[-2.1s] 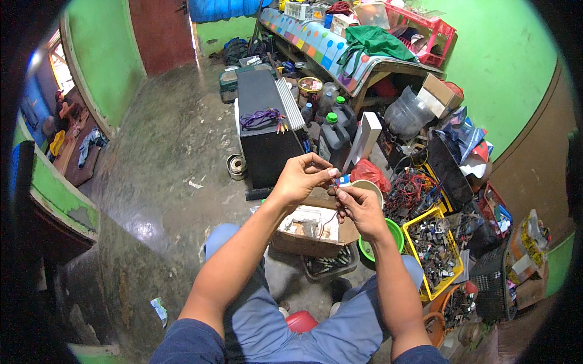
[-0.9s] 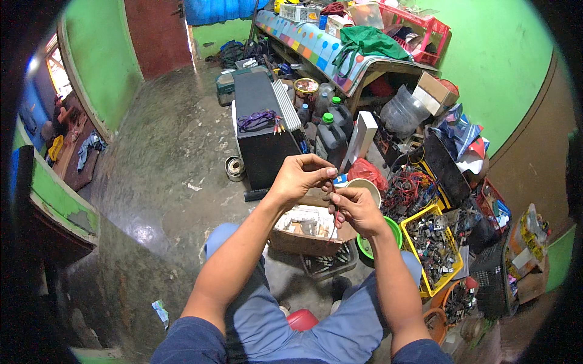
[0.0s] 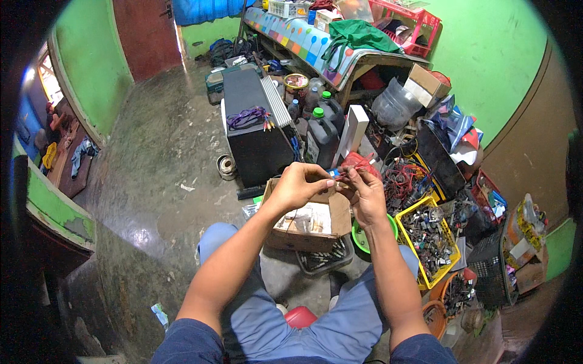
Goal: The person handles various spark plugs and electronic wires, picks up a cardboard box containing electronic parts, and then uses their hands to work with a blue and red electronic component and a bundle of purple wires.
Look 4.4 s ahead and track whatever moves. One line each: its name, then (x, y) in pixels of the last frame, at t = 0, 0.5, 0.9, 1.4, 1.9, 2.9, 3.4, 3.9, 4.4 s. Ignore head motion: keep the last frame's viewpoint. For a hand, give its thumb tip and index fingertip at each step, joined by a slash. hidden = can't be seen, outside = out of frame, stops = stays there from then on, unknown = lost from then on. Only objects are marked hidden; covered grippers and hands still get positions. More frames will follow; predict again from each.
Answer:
thin red and black wire with blue connector: (339, 180) (331, 181) (325, 189) (325, 188) (322, 186) (321, 186) (323, 189) (332, 171) (333, 171)
left hand: (332, 183)/(329, 181) (322, 179)/(321, 173) (325, 178)/(321, 173) (324, 179)/(321, 177) (320, 175)/(320, 174) (322, 190)/(315, 188) (321, 194)/(322, 183) (322, 172)/(323, 166) (327, 172)/(326, 167)
right hand: (352, 169)/(345, 169) (341, 181)/(339, 182) (335, 198)/(332, 190) (335, 199)/(334, 191) (332, 200)/(329, 191) (335, 193)/(332, 184) (333, 198)/(332, 188) (345, 182)/(347, 179) (335, 183)/(332, 185)

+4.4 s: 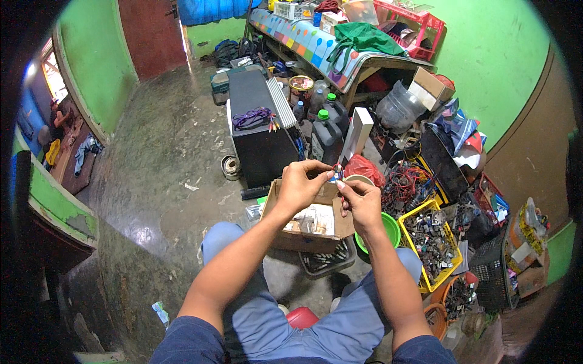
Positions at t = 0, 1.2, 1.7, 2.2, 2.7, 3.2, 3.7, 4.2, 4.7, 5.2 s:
thin red and black wire with blue connector: (338, 173) (337, 178) (328, 182) (336, 180) (349, 185) (332, 178) (330, 189) (332, 191) (343, 178) (339, 180)
left hand: (332, 174)/(331, 168) (338, 179)/(337, 164) (332, 169)/(333, 167) (332, 162)/(337, 162) (342, 193)/(338, 191) (323, 173)/(321, 173) (329, 181)/(325, 177) (327, 187)/(323, 180) (325, 186)/(325, 178) (330, 177)/(329, 178)
right hand: (340, 184)/(337, 187) (337, 190)/(338, 187) (329, 196)/(326, 192) (333, 191)/(331, 191) (355, 177)/(351, 176) (339, 196)/(338, 191) (340, 200)/(342, 194) (340, 200)/(341, 192) (349, 190)/(350, 183) (336, 195)/(338, 194)

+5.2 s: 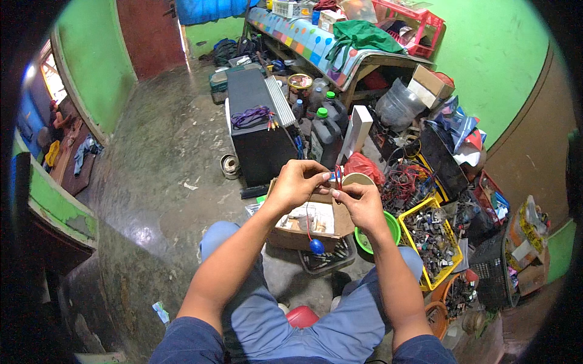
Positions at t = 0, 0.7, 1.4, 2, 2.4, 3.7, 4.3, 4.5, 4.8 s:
thin red and black wire with blue connector: (337, 178) (333, 181) (340, 182) (387, 199) (393, 203) (290, 196) (284, 212) stops
left hand: (328, 175)/(327, 176) (333, 171)/(329, 169) (344, 175)/(337, 171) (379, 206)/(380, 207) (387, 199)/(386, 199) (291, 196)/(287, 184) (248, 153)/(236, 135) (254, 155)/(242, 133) (258, 160)/(247, 134)
right hand: (334, 193)/(336, 192) (328, 198)/(330, 190) (330, 196)/(327, 195) (398, 190)/(394, 190) (398, 215)/(400, 209) (300, 200)/(302, 192) (274, 130)/(275, 110) (268, 140)/(266, 119) (273, 139)/(270, 130)

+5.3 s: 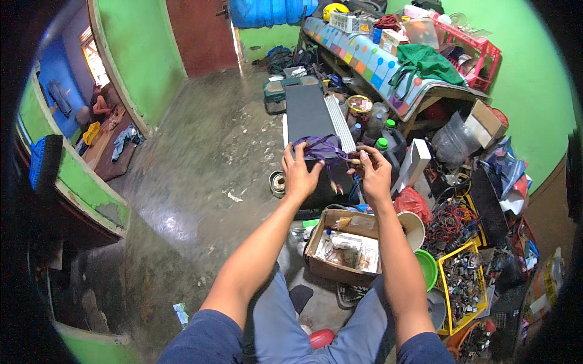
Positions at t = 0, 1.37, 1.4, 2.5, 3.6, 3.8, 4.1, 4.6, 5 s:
purple RCA cable bundle: (324, 150) (369, 174) (368, 174) (355, 173) (375, 188) (366, 197) (355, 188) (340, 188) (343, 183)
left hand: (320, 165)/(304, 145) (362, 183)/(360, 170) (364, 188)/(362, 173) (295, 147)/(308, 151) (362, 190)/(360, 174) (359, 188)/(357, 183) (345, 176)/(342, 176) (328, 171)/(331, 171) (330, 168)/(330, 164)
right hand: (363, 153)/(357, 149) (389, 181)/(378, 174) (387, 181)/(376, 176) (410, 168)/(400, 172) (406, 184)/(401, 176) (405, 182)/(392, 179) (435, 178)/(428, 194) (447, 185)/(441, 201) (410, 198)/(396, 193)

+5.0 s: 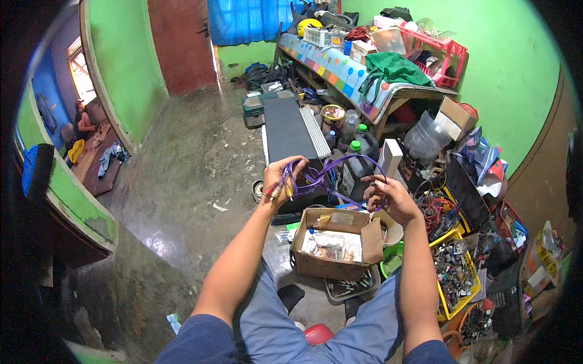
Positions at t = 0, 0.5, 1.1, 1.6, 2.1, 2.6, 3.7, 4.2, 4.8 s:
purple RCA cable bundle: (319, 177) (321, 188) (311, 173) (313, 189) (293, 188) (312, 196) (334, 177) (334, 188) (325, 175)
left hand: (306, 165)/(305, 162) (315, 171)/(317, 168) (282, 159)/(285, 158) (288, 161)/(292, 160) (276, 164)/(283, 164) (293, 163)/(301, 166) (327, 172)/(325, 161) (331, 176)/(333, 165) (307, 167)/(304, 152)
right hand: (379, 183)/(367, 181) (370, 179)/(365, 183) (419, 164)/(411, 172) (378, 173)/(371, 169) (385, 173)/(380, 163) (339, 202)/(336, 189) (404, 165)/(401, 161) (363, 183)/(359, 179) (431, 171)/(424, 188)

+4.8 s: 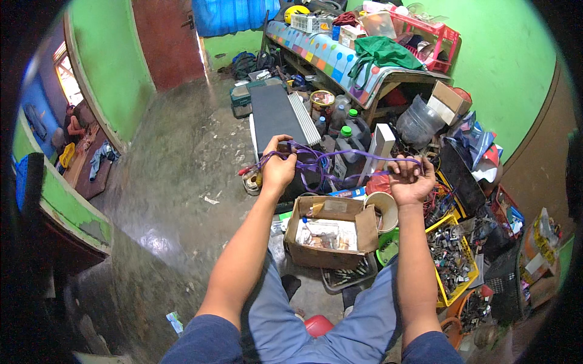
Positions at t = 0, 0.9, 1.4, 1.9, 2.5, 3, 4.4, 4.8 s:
purple RCA cable bundle: (314, 163) (310, 165) (308, 166) (314, 181) (305, 183) (301, 183) (317, 187) (324, 196)
left hand: (296, 154)/(293, 139) (289, 151)/(289, 139) (294, 150)/(293, 144) (318, 163)/(319, 158) (291, 149)/(291, 147) (309, 163)/(310, 159) (331, 177)/(329, 177) (339, 202)/(336, 194)
right hand: (426, 156)/(419, 174) (423, 149)/(415, 162) (398, 153)/(380, 150) (330, 194)/(331, 161) (375, 164)/(370, 170) (329, 215)/(325, 207) (355, 174)/(355, 170) (342, 185)/(341, 179)

